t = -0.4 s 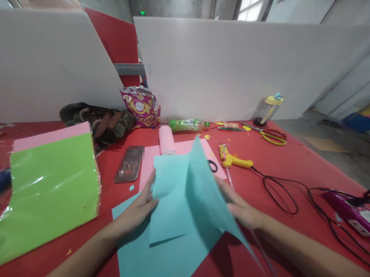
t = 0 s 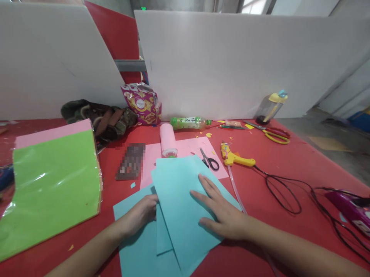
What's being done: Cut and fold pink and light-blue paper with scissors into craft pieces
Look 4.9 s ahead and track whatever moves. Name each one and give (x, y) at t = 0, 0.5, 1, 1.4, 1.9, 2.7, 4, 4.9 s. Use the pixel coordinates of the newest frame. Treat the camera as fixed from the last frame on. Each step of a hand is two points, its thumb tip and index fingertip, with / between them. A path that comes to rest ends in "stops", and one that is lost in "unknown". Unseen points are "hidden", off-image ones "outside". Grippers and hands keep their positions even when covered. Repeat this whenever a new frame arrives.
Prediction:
light-blue paper sheet: (190, 209) (191, 215) (194, 213) (195, 212) (193, 216) (194, 217) (194, 218) (189, 219)
left hand: (167, 201)/(178, 205) (170, 204)/(172, 187) unknown
right hand: (200, 223)/(189, 194) (203, 211)/(209, 169) (204, 198)/(206, 176) (204, 198)/(205, 176) (200, 203)/(202, 181) (203, 207)/(204, 183) (202, 207)/(203, 183) (205, 196)/(207, 192)

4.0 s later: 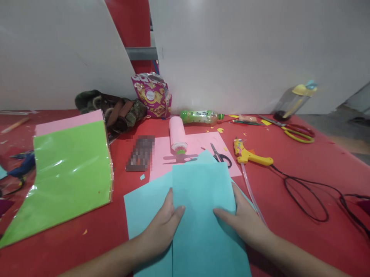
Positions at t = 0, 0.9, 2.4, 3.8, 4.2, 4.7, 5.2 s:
light-blue paper sheet: (206, 217) (201, 218) (201, 222) hidden (196, 195) (199, 200) (198, 201)
left hand: (184, 201)/(179, 182) (181, 198)/(177, 180) (181, 196)/(188, 195) (169, 184)/(175, 191) (174, 186)/(179, 178) (182, 194)/(181, 180) (182, 196)/(179, 180)
right hand: (215, 206)/(216, 180) (220, 195)/(221, 191) (224, 187)/(227, 189) unknown

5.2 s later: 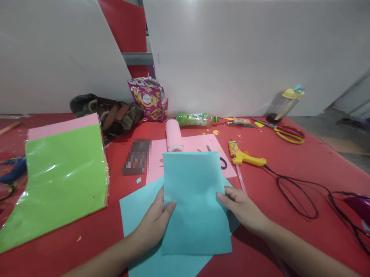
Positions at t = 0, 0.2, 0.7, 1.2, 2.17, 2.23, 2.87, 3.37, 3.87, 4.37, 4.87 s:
light-blue paper sheet: (194, 202) (196, 204) (194, 223) (197, 228) (198, 231) (198, 230) (199, 231) (196, 225) (201, 224) (229, 173) (203, 176)
left hand: (178, 198)/(175, 182) (179, 199)/(177, 182) (176, 197)/(177, 194) (180, 201)/(180, 195) (185, 210)/(184, 203) (184, 211)/(183, 205) (184, 213)/(183, 212) (179, 200)/(176, 205) (179, 195)/(168, 212) (161, 186)/(146, 155) (194, 179)/(200, 179)
right hand: (215, 193)/(220, 204) (217, 190)/(220, 200) (211, 205)/(224, 212) (212, 201)/(226, 208) (216, 194)/(227, 207) (216, 196)/(223, 206) (220, 190)/(222, 193) (215, 193)/(223, 199) (223, 183)/(222, 189) (270, 158)/(265, 153) (213, 177)/(204, 180)

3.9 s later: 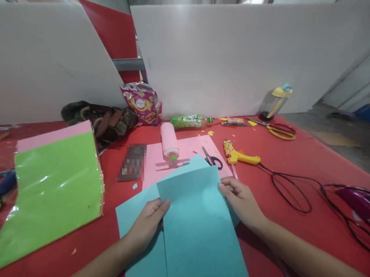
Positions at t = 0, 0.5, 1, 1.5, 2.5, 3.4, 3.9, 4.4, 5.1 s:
light-blue paper sheet: (198, 226) (222, 174) (196, 179) (185, 157) (164, 173) (197, 216) (212, 220) (221, 215) (193, 219)
left hand: (175, 198)/(165, 216) (156, 190)/(137, 162) (186, 182)/(194, 181) (145, 161)/(154, 163) (150, 171)/(163, 167) (173, 195)/(183, 204) (148, 182)/(158, 194) (134, 180)/(145, 192) (177, 196)/(181, 204)
right hand: (218, 184)/(218, 189) (260, 157)/(255, 153) (205, 179)/(197, 183) (230, 148)/(225, 159) (264, 147)/(251, 158) (212, 181)/(212, 197) (230, 169)/(234, 182) (232, 171)/(233, 183) (199, 192)/(201, 200)

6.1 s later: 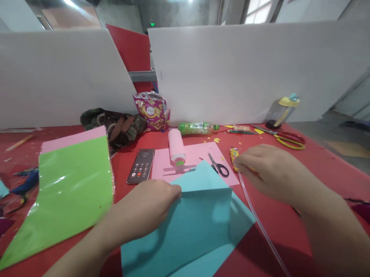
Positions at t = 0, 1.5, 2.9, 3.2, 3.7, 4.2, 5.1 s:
light-blue paper sheet: (182, 227) (203, 227) (199, 228) (202, 229) (219, 213) (200, 220) (181, 211)
left hand: (165, 196)/(171, 205) (197, 204)/(198, 210) (181, 201)/(185, 208) (191, 201)/(187, 211) (157, 188)/(146, 203) (191, 204)/(194, 208) (163, 186)/(170, 195)
right hand: (240, 164)/(243, 176) (218, 199)/(217, 208) (213, 196)/(212, 205) (221, 197)/(218, 205) (242, 180)/(244, 192) (214, 196)/(212, 204) (242, 177)/(245, 187)

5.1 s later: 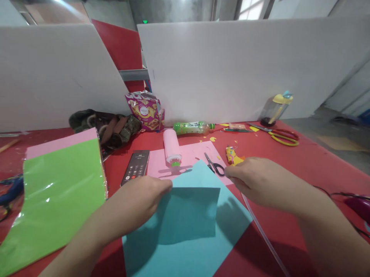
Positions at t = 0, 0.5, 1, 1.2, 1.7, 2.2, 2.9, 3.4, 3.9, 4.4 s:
light-blue paper sheet: (176, 215) (178, 190) (204, 217) (203, 214) (205, 213) (222, 191) (200, 200) (200, 204) (199, 202) (198, 189)
left hand: (157, 190)/(165, 198) (161, 159)/(166, 165) (177, 188)/(181, 182) (175, 174)/(180, 162) (173, 175)/(184, 165) (180, 193)/(181, 192) (190, 197)/(188, 191) (188, 206)/(199, 214) (170, 198)/(184, 204) (169, 186)/(176, 176)
right hand: (238, 177)/(241, 187) (232, 166)/(231, 167) (230, 160)/(224, 164) (231, 162)/(226, 168) (231, 158)/(228, 165) (237, 145)/(235, 147) (213, 194)/(203, 202) (212, 206)/(205, 216) (222, 193)/(218, 201) (229, 178)/(224, 190)

